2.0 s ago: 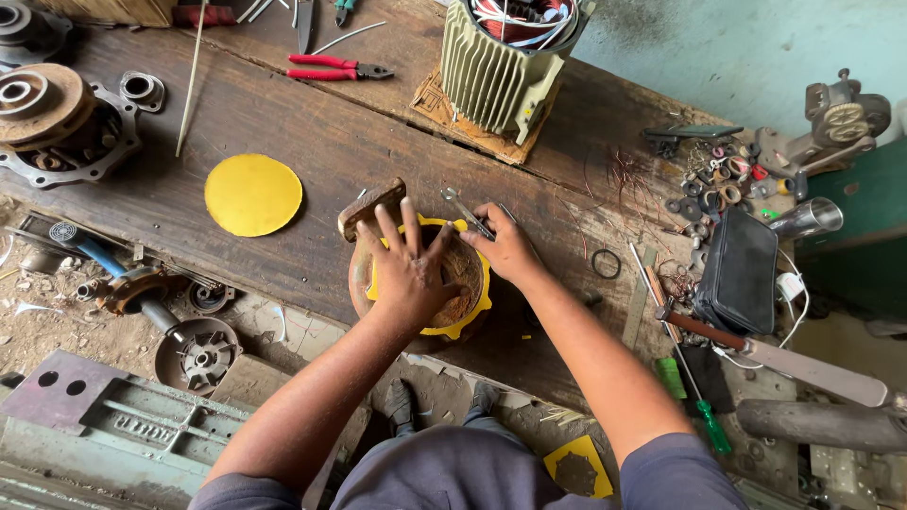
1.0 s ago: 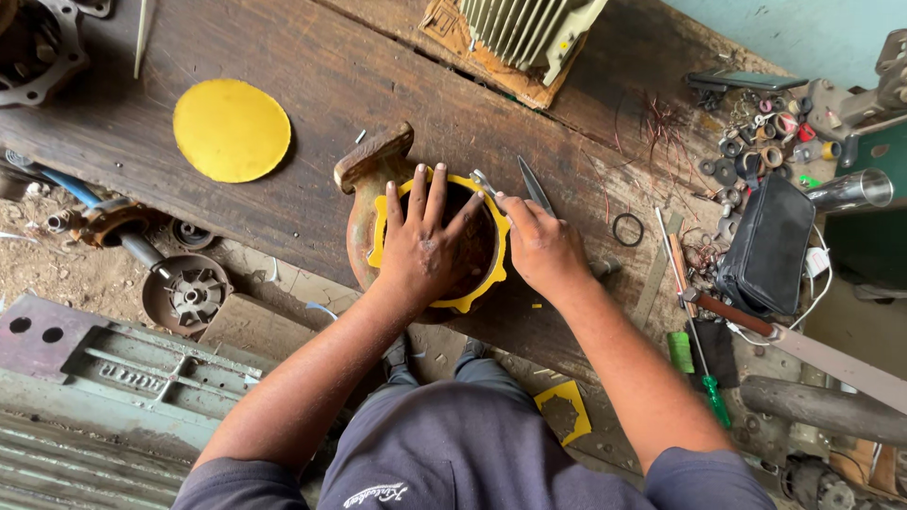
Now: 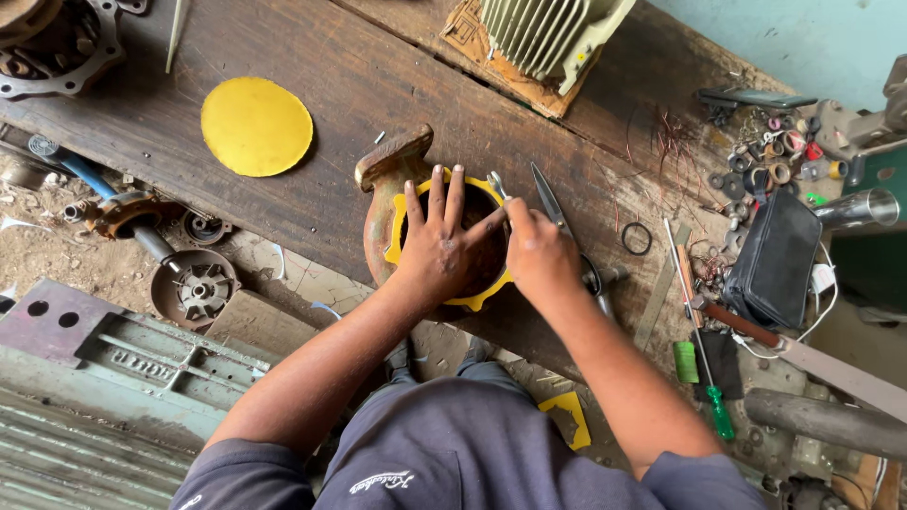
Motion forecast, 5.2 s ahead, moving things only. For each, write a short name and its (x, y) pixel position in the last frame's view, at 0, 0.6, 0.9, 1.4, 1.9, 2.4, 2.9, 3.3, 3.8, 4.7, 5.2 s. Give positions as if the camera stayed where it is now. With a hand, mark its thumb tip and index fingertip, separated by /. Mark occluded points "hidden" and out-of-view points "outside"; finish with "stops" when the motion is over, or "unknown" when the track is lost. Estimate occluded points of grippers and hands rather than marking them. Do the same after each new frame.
steel open-end wrench: (503, 194) (512, 256) (505, 242) (516, 220) (525, 223) (544, 200) (539, 206) (547, 202) (557, 202) (544, 195) (539, 221)
rusty pump casing with yellow gasket: (441, 234) (423, 289) (424, 282) (440, 270) (461, 262) (469, 251) (476, 247) (486, 244) (493, 243) (460, 266) (475, 284)
left hand: (485, 251)/(505, 204) (477, 305)/(492, 260) (474, 291)/(495, 254) (483, 281)/(509, 247) (506, 275)/(528, 236) (512, 264)/(535, 222) (520, 264)/(543, 223) (528, 260)/(553, 216) (533, 260)/(559, 219) (503, 282)/(530, 234) (524, 315)/(539, 260)
right hand: (516, 229)/(509, 210) (523, 281)/(524, 253) (520, 265)/(519, 246) (530, 247)/(524, 237) (545, 242)/(541, 226) (556, 226)/(547, 210) (562, 230)/(553, 211) (570, 220)/(566, 201) (575, 220)/(569, 199) (562, 205)/(561, 191) (569, 228)/(547, 212)

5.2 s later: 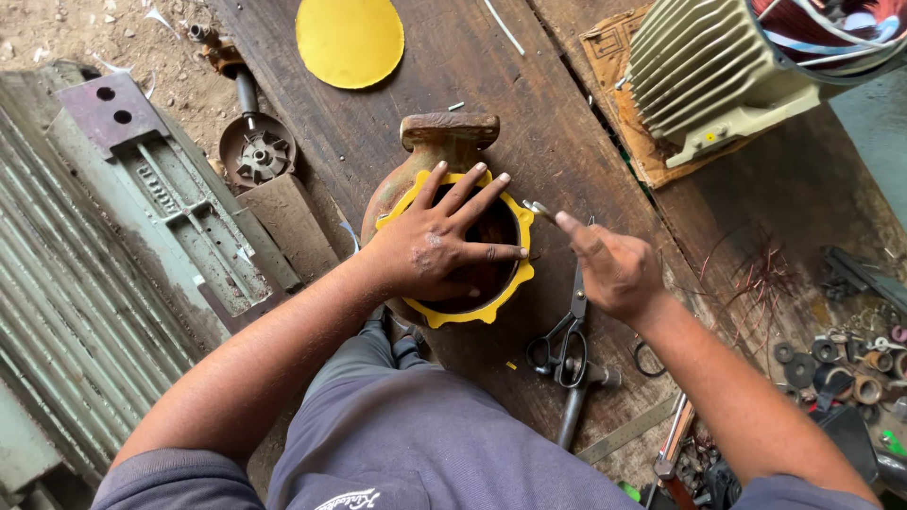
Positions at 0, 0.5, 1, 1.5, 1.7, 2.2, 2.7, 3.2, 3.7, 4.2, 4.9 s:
steel open-end wrench: (551, 217) (540, 225) (552, 221) (551, 223) (556, 220) (544, 226) (543, 227) (543, 227) (560, 217) (642, 153) (581, 325)
rusty pump casing with yellow gasket: (449, 238) (452, 243) (454, 241) (454, 244) (456, 245) (455, 245) (456, 243) (456, 244) (462, 248) (487, 230) (502, 263)
left hand: (479, 297)/(524, 253) (485, 296)/(529, 254) (482, 295)/(527, 254) (481, 297)/(527, 256) (482, 297)/(527, 256) (484, 294)/(527, 254) (483, 293)/(529, 252) (482, 295)/(527, 254) (486, 299)/(532, 257) (513, 278)/(559, 241) (534, 312)/(575, 281)
right hand: (578, 244)/(562, 211) (578, 256)/(555, 224) (575, 261)/(556, 232) (573, 261)/(559, 233) (576, 260)/(558, 233) (572, 255)/(564, 229) (572, 255)/(559, 232) (568, 258)/(561, 233) (572, 257)/(561, 237) (651, 181)/(648, 152) (574, 353)/(587, 328)

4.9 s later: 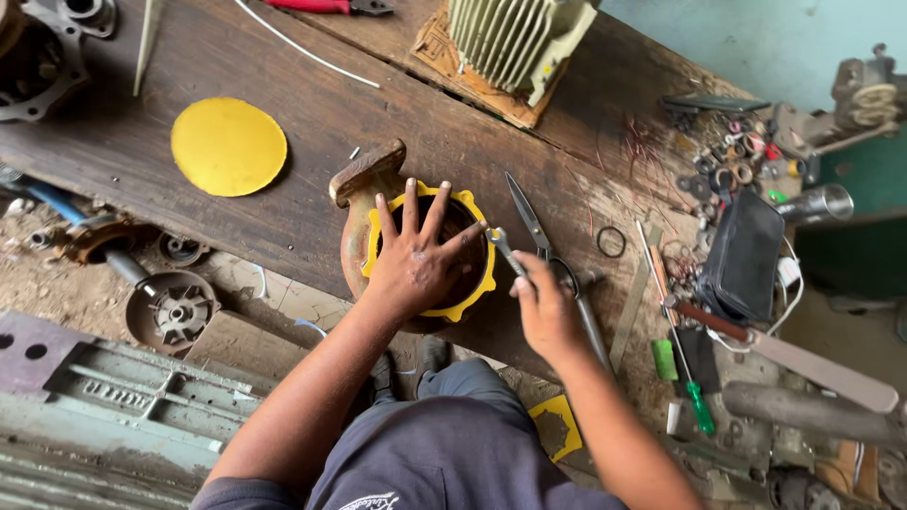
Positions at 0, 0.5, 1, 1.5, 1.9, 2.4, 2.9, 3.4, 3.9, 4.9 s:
steel open-end wrench: (510, 256) (523, 256) (499, 246) (495, 245) (498, 245) (510, 237) (537, 251) (527, 243) (527, 235) (556, 245)
rusty pump casing with yellow gasket: (418, 249) (423, 261) (414, 261) (415, 258) (418, 254) (425, 247) (435, 239) (437, 233) (440, 227) (441, 220)
left hand: (469, 271)/(483, 225) (471, 286)/(485, 250) (461, 308)/(477, 279) (458, 306)/(481, 275) (467, 303)/(485, 277) (476, 304)/(491, 271) (485, 294)/(499, 263) (490, 285)/(512, 256) (491, 280)/(513, 251) (492, 272)/(516, 243)
right hand: (521, 282)/(516, 255) (528, 281)/(532, 259) (491, 265)/(504, 240) (486, 268)/(498, 241) (491, 267)/(501, 240) (510, 257)/(519, 233) (547, 276)/(547, 249) (538, 268)/(539, 250) (538, 264)/(536, 245) (555, 258)/(555, 240)

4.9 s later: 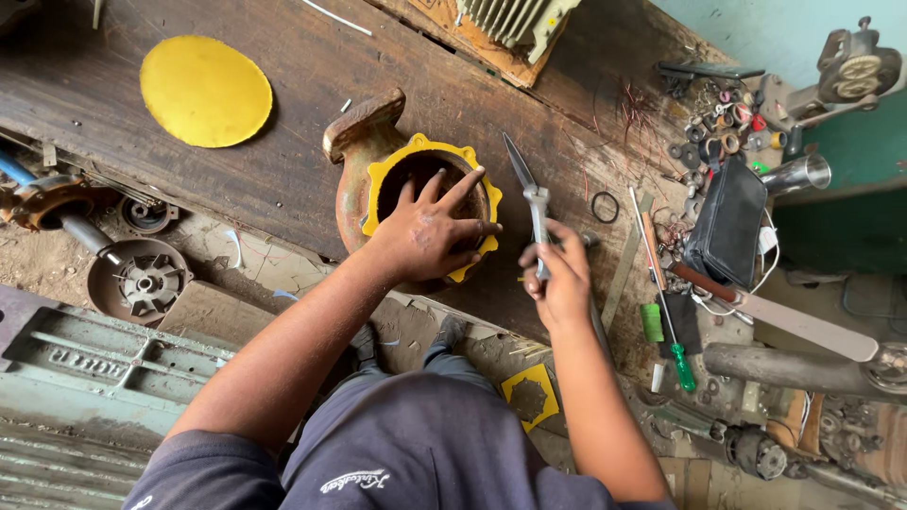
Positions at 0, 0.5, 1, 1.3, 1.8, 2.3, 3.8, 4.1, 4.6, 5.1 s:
steel open-end wrench: (540, 231) (516, 210) (506, 215) (521, 210) (504, 224) (507, 219) (511, 216) (523, 213) (540, 204) (514, 220)
right hand: (538, 245)/(539, 226) (527, 237)/(528, 220) (519, 240)/(520, 221) (521, 241)/(521, 221) (512, 248)/(515, 226) (517, 247)/(518, 227) (525, 243)/(527, 231) (526, 239)/(527, 224) (552, 232)/(551, 202) (524, 246)/(527, 227)

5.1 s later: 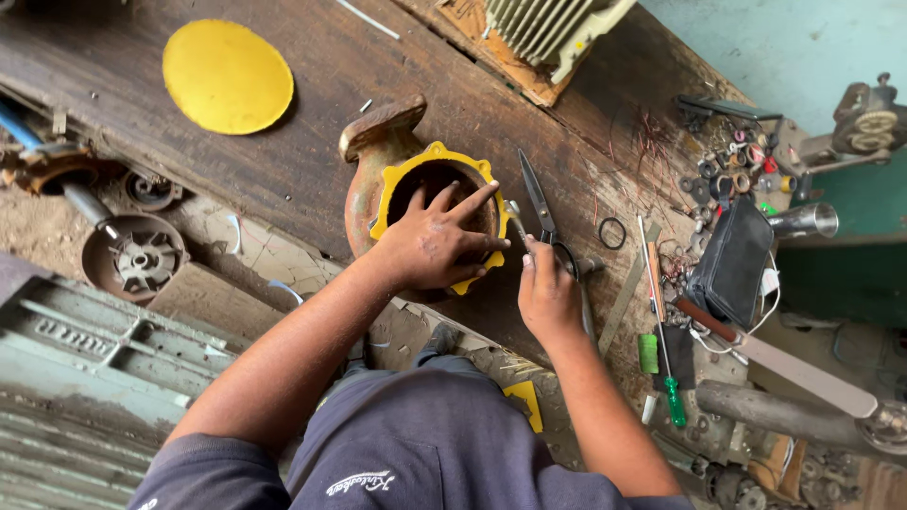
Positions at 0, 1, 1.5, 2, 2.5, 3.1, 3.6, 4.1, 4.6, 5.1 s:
steel open-end wrench: (522, 231) (524, 230) (518, 228) (516, 211) (514, 199) (512, 198) (525, 199) (499, 196) (490, 196) (492, 187)
rusty pump casing with yellow gasket: (427, 213) (424, 217) (421, 217) (419, 205) (420, 190) (422, 190) (420, 190) (413, 188) (409, 189) (405, 192)
left hand: (480, 278)/(505, 247) (476, 278)/(501, 250) (472, 278)/(497, 249) (466, 265)/(495, 236) (467, 249)/(495, 221) (470, 249)/(498, 221) (464, 252)/(494, 222) (451, 248)/(484, 220) (446, 250)/(479, 221) (443, 249)/(474, 223)
right hand: (529, 258)/(534, 240) (534, 255)/(536, 236) (529, 257)/(532, 238) (521, 243)/(523, 224) (522, 230)/(523, 208) (519, 228)/(524, 203) (528, 230)/(532, 206) (512, 226)/(512, 209) (501, 231)/(501, 210) (501, 227)/(502, 213)

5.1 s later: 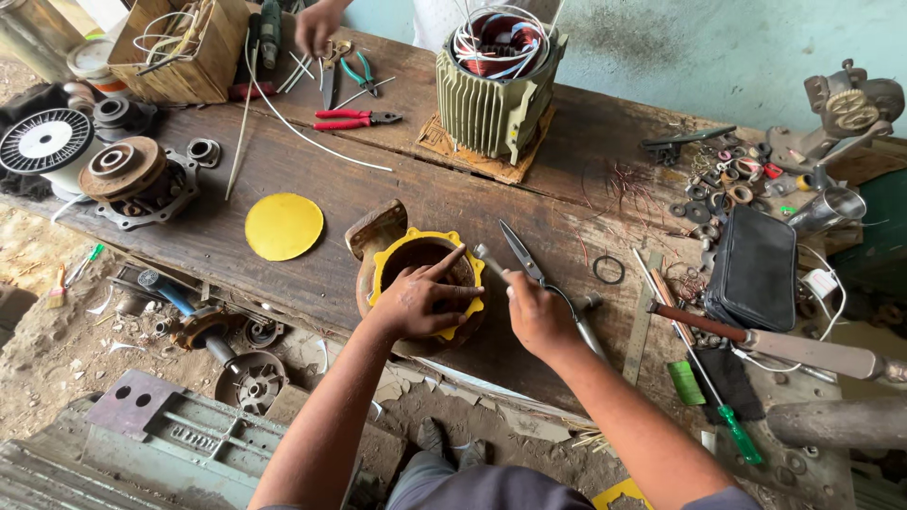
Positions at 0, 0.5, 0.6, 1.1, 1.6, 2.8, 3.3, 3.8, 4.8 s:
steel open-end wrench: (493, 264) (490, 268) (491, 271) (490, 268) (508, 261) (522, 282) (517, 283) (509, 278) (510, 269)
rusty pump casing with yellow gasket: (418, 282) (418, 284) (417, 283) (417, 282) (418, 283) (433, 279) (434, 282) (426, 300) (433, 299)
left hand: (459, 323)/(480, 295) (457, 323)/(482, 294) (457, 323)/(481, 293) (456, 323)/(480, 295) (459, 321)/(481, 292) (478, 319)/(477, 276) (379, 243)/(368, 220) (394, 363)/(332, 283) (496, 311)/(491, 257)
right hand: (510, 295)/(507, 283) (511, 291)/(507, 276) (510, 292)/(507, 278) (509, 296)/(506, 283) (522, 283)/(523, 264) (499, 290)/(507, 285) (495, 292)/(503, 288) (489, 292)/(493, 282) (496, 280)/(495, 266)

